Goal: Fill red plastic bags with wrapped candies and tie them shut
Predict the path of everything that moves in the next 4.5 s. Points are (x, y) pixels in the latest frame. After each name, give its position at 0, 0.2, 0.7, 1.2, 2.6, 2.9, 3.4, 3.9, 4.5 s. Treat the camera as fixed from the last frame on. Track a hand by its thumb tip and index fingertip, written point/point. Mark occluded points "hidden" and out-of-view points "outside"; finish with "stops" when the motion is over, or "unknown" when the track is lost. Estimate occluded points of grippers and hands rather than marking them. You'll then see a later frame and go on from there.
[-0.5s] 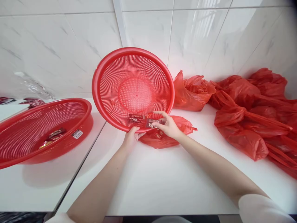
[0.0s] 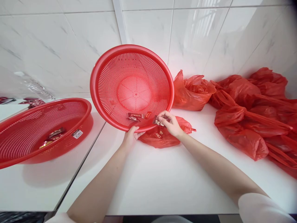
red plastic colander basket: (132, 88) (133, 88) (149, 89) (139, 92) (148, 92) (148, 92) (150, 93) (160, 94) (160, 94)
dark brown candy packet: (159, 122) (163, 128) stops
small orange-red wrapped candy: (148, 115) (148, 115) (154, 119) (158, 125) (154, 118) (154, 121) (145, 129) (149, 131) (149, 133)
left hand: (140, 126)/(141, 125) (140, 126)/(142, 125) (146, 130)/(149, 124) (142, 128)/(145, 125) (145, 130)/(148, 123) (145, 129)/(149, 123) (147, 129)/(151, 123) (150, 133)/(153, 127) (150, 133)/(153, 130)
right hand: (159, 118)/(159, 119) (164, 113)/(163, 120) (151, 130)/(150, 119) (155, 119)/(152, 115) (155, 118)/(164, 125) (154, 122)/(162, 128) (147, 133)/(155, 137) (146, 135)/(159, 136) (148, 136)/(161, 138)

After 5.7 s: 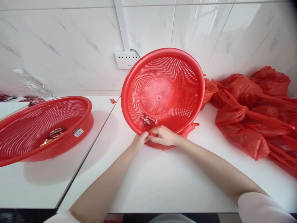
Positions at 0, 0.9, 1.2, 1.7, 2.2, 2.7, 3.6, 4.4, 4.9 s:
red plastic colander basket: (162, 94) (156, 95) (157, 95) (156, 94) (151, 92) (128, 85) (158, 92) (154, 92) (139, 88)
small orange-red wrapped candy: (152, 133) (154, 128) (149, 130) (149, 125) (155, 128) (162, 137) hidden hidden hidden
long red-brown candy bar: (150, 118) (150, 118) (150, 118) (150, 118) (150, 118) (150, 118) (162, 112) (157, 113) (160, 118)
left hand: (150, 134)/(151, 132) (149, 130)/(153, 127) (150, 129)/(154, 132) (150, 128)/(153, 125) (147, 128)/(150, 123) (141, 126)/(141, 122) (149, 131)/(151, 124) (148, 130)/(149, 123) (140, 126)/(140, 123)
right hand: (149, 138)/(157, 140) (149, 132)/(158, 135) (148, 129)/(149, 134) (150, 124)/(147, 126) (154, 121)/(159, 131) (160, 115)/(158, 117) (158, 118)/(159, 113) (160, 114)/(159, 116) (161, 116)/(164, 121)

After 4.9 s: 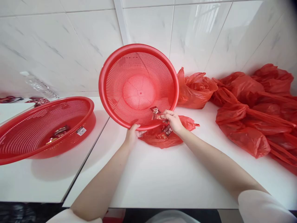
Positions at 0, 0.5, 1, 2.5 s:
red plastic colander basket: (139, 87) (130, 84) (135, 90) (160, 58)
red plastic colander basket: (47, 129) (47, 129) (47, 129) (36, 130)
long red-brown candy bar: (160, 116) (157, 132) stops
dark red candy packet: (155, 111) (155, 111) (158, 119) (158, 117)
left hand: (140, 125)/(141, 122) (139, 124)/(138, 122) (140, 125)/(141, 123) (84, 118)/(86, 118)
right hand: (161, 115)/(163, 119) (159, 117)/(158, 111) (156, 121)/(151, 118) (188, 89)/(186, 89)

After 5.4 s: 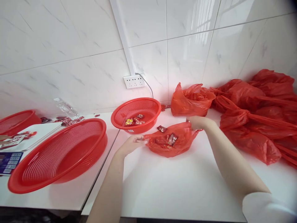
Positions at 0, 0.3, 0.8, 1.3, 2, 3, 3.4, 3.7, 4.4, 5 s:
red plastic bag: (170, 140) (169, 136) (177, 154) (166, 152) (163, 155) (164, 150) (162, 145) (161, 144) (158, 136) (166, 144)
left hand: (148, 141)/(148, 143) (140, 122)/(142, 124) (128, 116)/(133, 119) (136, 116)/(140, 110) (137, 116)/(140, 108) unknown
right hand: (192, 129)/(186, 126) (195, 108)/(190, 101) (198, 98)/(186, 94) (159, 132)/(159, 133) (185, 125)/(173, 120) (175, 129)/(166, 131) (169, 127)/(163, 119) (175, 118)/(172, 111) (175, 142)/(171, 140) (167, 137)/(156, 115)

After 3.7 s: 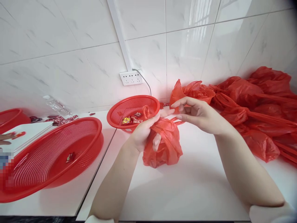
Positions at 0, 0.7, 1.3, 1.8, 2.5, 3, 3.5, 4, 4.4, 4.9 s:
red plastic bag: (162, 144) (160, 136) (167, 144) (162, 141) (171, 131) (175, 134) outside outside hidden hidden
red bag stuffed with spare bags: (190, 95) (190, 95) (190, 95) (190, 95) (190, 95) (190, 95) (190, 95) (190, 95) (193, 102) (196, 106)
left hand: (160, 114)/(174, 115) (160, 123)/(163, 118) (150, 130)/(160, 130) (158, 114)/(162, 126) (151, 113)/(152, 122) (155, 119)/(155, 117) (159, 124)/(159, 123) (160, 125)/(160, 126) (160, 126)/(160, 127) (160, 129)/(161, 129)
right hand: (178, 116)/(173, 109) (178, 142)/(174, 140) (168, 136)/(156, 113) (169, 113)/(173, 121) (194, 109)/(209, 112) (181, 128)/(178, 130) outside (243, 82)/(237, 81) (196, 106)/(198, 100) (196, 123)/(194, 122)

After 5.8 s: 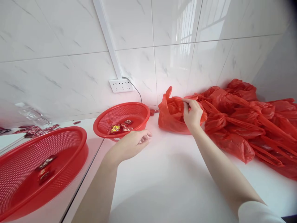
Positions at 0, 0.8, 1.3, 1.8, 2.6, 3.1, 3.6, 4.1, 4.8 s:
red plastic bag: (182, 108) (138, 121) (152, 132) (154, 132) (153, 129) (160, 157) (154, 150) (162, 150) (153, 144)
red bag stuffed with spare bags: (179, 116) (180, 113) (181, 105) stops
left hand: (151, 139)/(153, 140) (143, 119)/(141, 118) (154, 142)/(153, 123) (141, 134)/(153, 132) (126, 130)/(132, 120) (156, 148)/(159, 135) unknown
right hand: (188, 103)/(181, 101) (172, 136)/(171, 132) (163, 125)/(155, 119) (175, 111)/(173, 107) (192, 102)/(187, 101) (174, 132)/(173, 134) (174, 110)/(176, 113) (174, 120)/(184, 127) (171, 151)/(163, 143)

